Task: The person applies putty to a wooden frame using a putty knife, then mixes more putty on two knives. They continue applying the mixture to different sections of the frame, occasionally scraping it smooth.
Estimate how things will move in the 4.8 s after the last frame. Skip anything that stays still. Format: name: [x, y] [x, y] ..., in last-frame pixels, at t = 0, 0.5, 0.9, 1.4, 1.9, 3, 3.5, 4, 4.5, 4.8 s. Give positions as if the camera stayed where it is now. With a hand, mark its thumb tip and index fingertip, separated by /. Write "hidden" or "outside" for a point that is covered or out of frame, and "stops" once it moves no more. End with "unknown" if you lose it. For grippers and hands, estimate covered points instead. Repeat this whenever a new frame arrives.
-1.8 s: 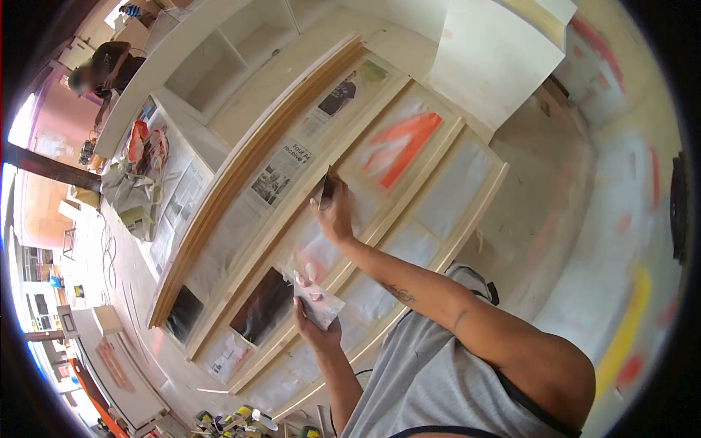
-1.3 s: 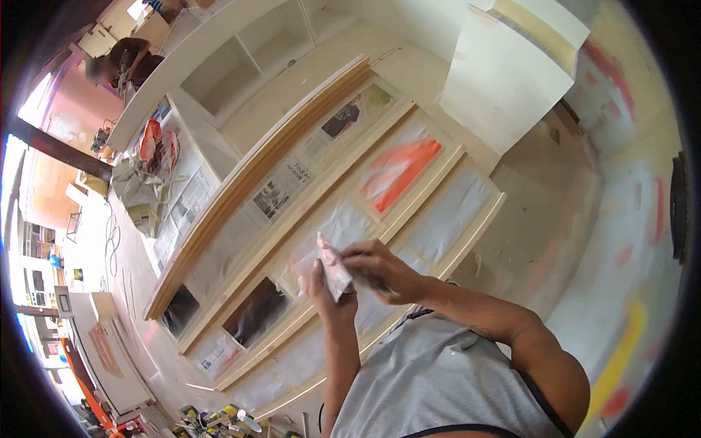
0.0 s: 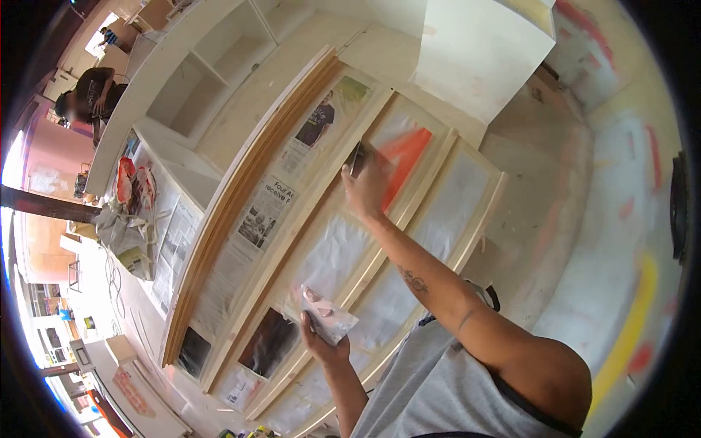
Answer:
dark steel putty knife: [356, 160] [327, 203] [304, 239] [375, 328] [413, 96] [367, 294] [417, 104] [391, 113] [348, 176] [323, 212]
wide putty knife with pink putty: [326, 316] [321, 332] [312, 344] [337, 317] [419, 279] [370, 318] [392, 300] [331, 322] [324, 313] [324, 318]
left hand: [302, 315]/[310, 301] [298, 331]/[306, 316] [289, 344]/[295, 330] [311, 318]/[322, 310] [387, 283]/[393, 263] [343, 313]/[343, 296] [361, 306]/[359, 278] [306, 324]/[307, 297] [295, 313]/[300, 296] [296, 319]/[302, 302]
right hand: [348, 167]/[363, 142] [315, 209]/[328, 187] [296, 249]/[309, 222] [371, 325]/[355, 317] [418, 97]/[416, 92] [395, 279]/[374, 292] [419, 118]/[419, 131] [383, 122]/[389, 107] [341, 185]/[351, 161] [313, 227]/[325, 203]

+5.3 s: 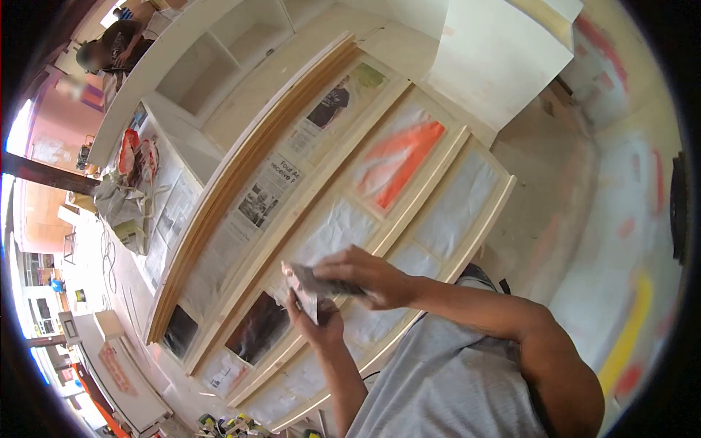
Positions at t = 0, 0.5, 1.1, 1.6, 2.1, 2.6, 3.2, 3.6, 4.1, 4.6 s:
dark steel putty knife: [320, 281] [419, 104] [337, 191] [351, 243] [426, 91] [368, 143] [313, 249] [418, 265] [367, 107] [328, 148]
wide putty knife with pink putty: [303, 296] [359, 297] [335, 294] [318, 302] [331, 303] [371, 302] [319, 319] [423, 303] [501, 285] [511, 290]
left hand: [288, 298]/[298, 286] [324, 290]/[331, 266] [306, 289]/[314, 271] [287, 300]/[294, 279] [295, 296]/[300, 278] [334, 291]/[345, 273] [290, 320]/[298, 300] [378, 314]/[385, 288] [486, 311]/[476, 295] [503, 317]/[488, 304]
right hand: [342, 292]/[321, 274] [425, 107]/[424, 106] [348, 194]/[353, 187] [379, 246]/[354, 239] [423, 99]/[423, 99] [357, 153]/[372, 137] [325, 266]/[322, 248] [441, 263]/[421, 263] [379, 105]/[370, 104] [336, 147]/[331, 144]

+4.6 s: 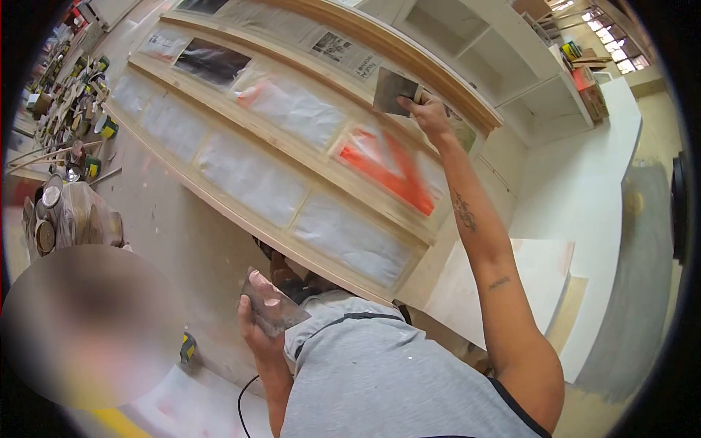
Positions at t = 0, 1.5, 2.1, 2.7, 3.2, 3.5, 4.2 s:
dark steel putty knife: [396, 93] [494, 427] [460, 397] [594, 239] [618, 240] [558, 203] [482, 185]
wide putty knife with pink putty: [272, 306] [407, 419] [474, 418] [549, 275] [583, 241] [526, 263] [443, 235]
left hand: [239, 299]/[252, 278] [391, 426]/[405, 412] [463, 427]/[462, 412] [547, 289]/[545, 281] [574, 258]/[592, 244] [529, 272]/[523, 254] [446, 250]/[436, 222]
right hand: [399, 98]/[400, 97] [492, 433]/[505, 423] [467, 400]/[473, 395] [601, 237]/[594, 235] [624, 235]/[612, 230] [563, 213]/[555, 206] [487, 198]/[485, 179]

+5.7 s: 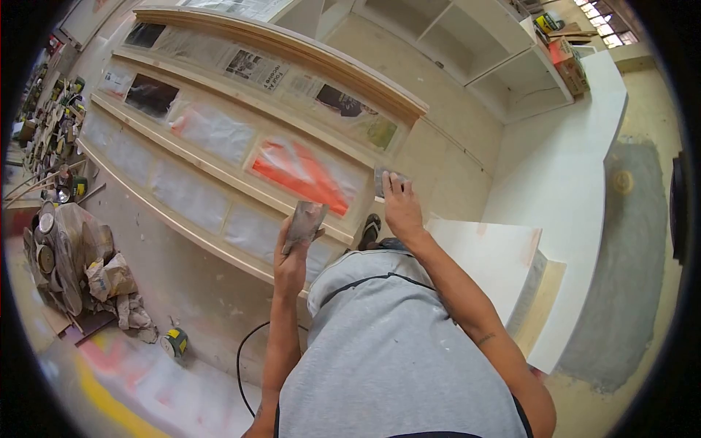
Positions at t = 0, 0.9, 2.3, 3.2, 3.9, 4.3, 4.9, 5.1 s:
dark steel putty knife: [388, 183] [391, 174] [512, 198] [397, 158] [408, 154] [410, 159] [418, 168] [466, 214]
wide putty knife with pink putty: [305, 226] [360, 261] [438, 231] [435, 246] [446, 219] [463, 208] [398, 261] [420, 231]
left hand: [306, 241]/[300, 212] [331, 259]/[352, 241] [433, 250]/[447, 233] [443, 244]/[425, 250] [447, 239]/[432, 227] [452, 244]/[433, 220] [382, 288]/[374, 265] [398, 255]/[404, 227]
right hand: [392, 199]/[389, 175] [412, 181]/[388, 172] [520, 190]/[500, 188] [408, 149]/[399, 166] [421, 140]/[410, 159] [425, 151]/[410, 165] [435, 165]/[413, 168] [450, 204]/[454, 208]

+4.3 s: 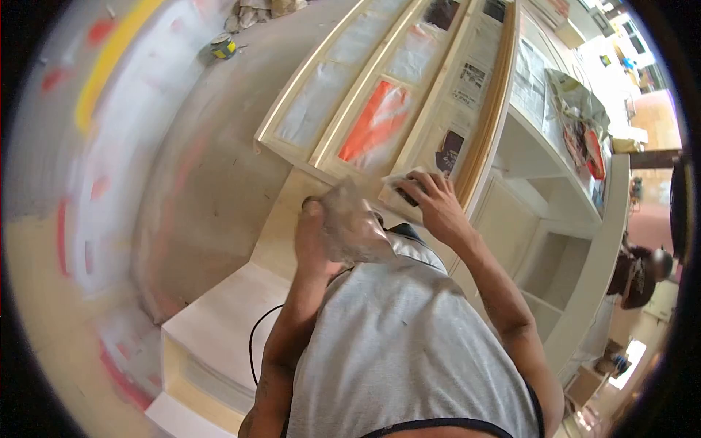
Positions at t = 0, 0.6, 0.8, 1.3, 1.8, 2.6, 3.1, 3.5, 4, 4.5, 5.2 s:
dark steel putty knife: [403, 188] [395, 188] [347, 212] [361, 213] [425, 220] [415, 194] [423, 183] [426, 170] [429, 153] [440, 142] [446, 123]
wide putty knife with pink putty: [353, 224] [293, 171] [326, 178] [330, 148] [334, 177] [339, 194] [340, 193] [338, 191] [336, 187] stops
left hand: [310, 202]/[339, 184] [268, 150]/[292, 149] [303, 153]/[331, 161] [305, 167]/[332, 138] [311, 195]/[342, 194] [328, 206]/[358, 187] [328, 206]/[355, 185] [327, 207]/[342, 178] [326, 201]/[337, 172] stops
right hand: [413, 212]/[397, 185] [400, 210]/[394, 180] [358, 201]/[356, 175] [375, 229]/[370, 215] [433, 223]/[428, 209] [418, 201]/[416, 209] [425, 190]/[424, 201] [428, 180]/[428, 189] [431, 160]/[431, 171] [440, 148]/[440, 157] [446, 129]/[447, 137]

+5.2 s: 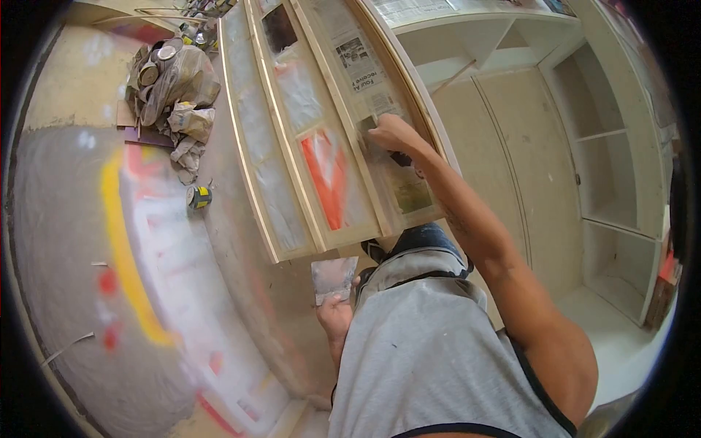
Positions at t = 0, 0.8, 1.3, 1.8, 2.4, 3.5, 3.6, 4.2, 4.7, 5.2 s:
dark steel putty knife: [368, 129] [353, 109] [352, 92] [378, 215] [353, 113] [376, 184] [383, 185] [351, 114] [361, 145] [377, 184]
wide putty knife with pink putty: [333, 279] [332, 282] [340, 265] [354, 232] [348, 294] [357, 298] [354, 299] [353, 307] [358, 299] [359, 298]
left hand: [340, 297]/[326, 268] [337, 300]/[319, 272] [331, 279]/[327, 251] [315, 219]/[338, 202] [310, 290]/[325, 277] [327, 288]/[340, 276] [323, 290]/[335, 278] [323, 301]/[332, 290] [329, 291]/[341, 280] [331, 287]/[345, 279]
right hand: [373, 136]/[383, 137] [358, 115]/[360, 113] [360, 104]/[362, 104] [387, 232]/[365, 216] [355, 117]/[348, 102] [387, 195]/[378, 175] [392, 196]/[384, 176] [357, 120]/[351, 106] [370, 154]/[363, 136] [388, 196]/[379, 174]

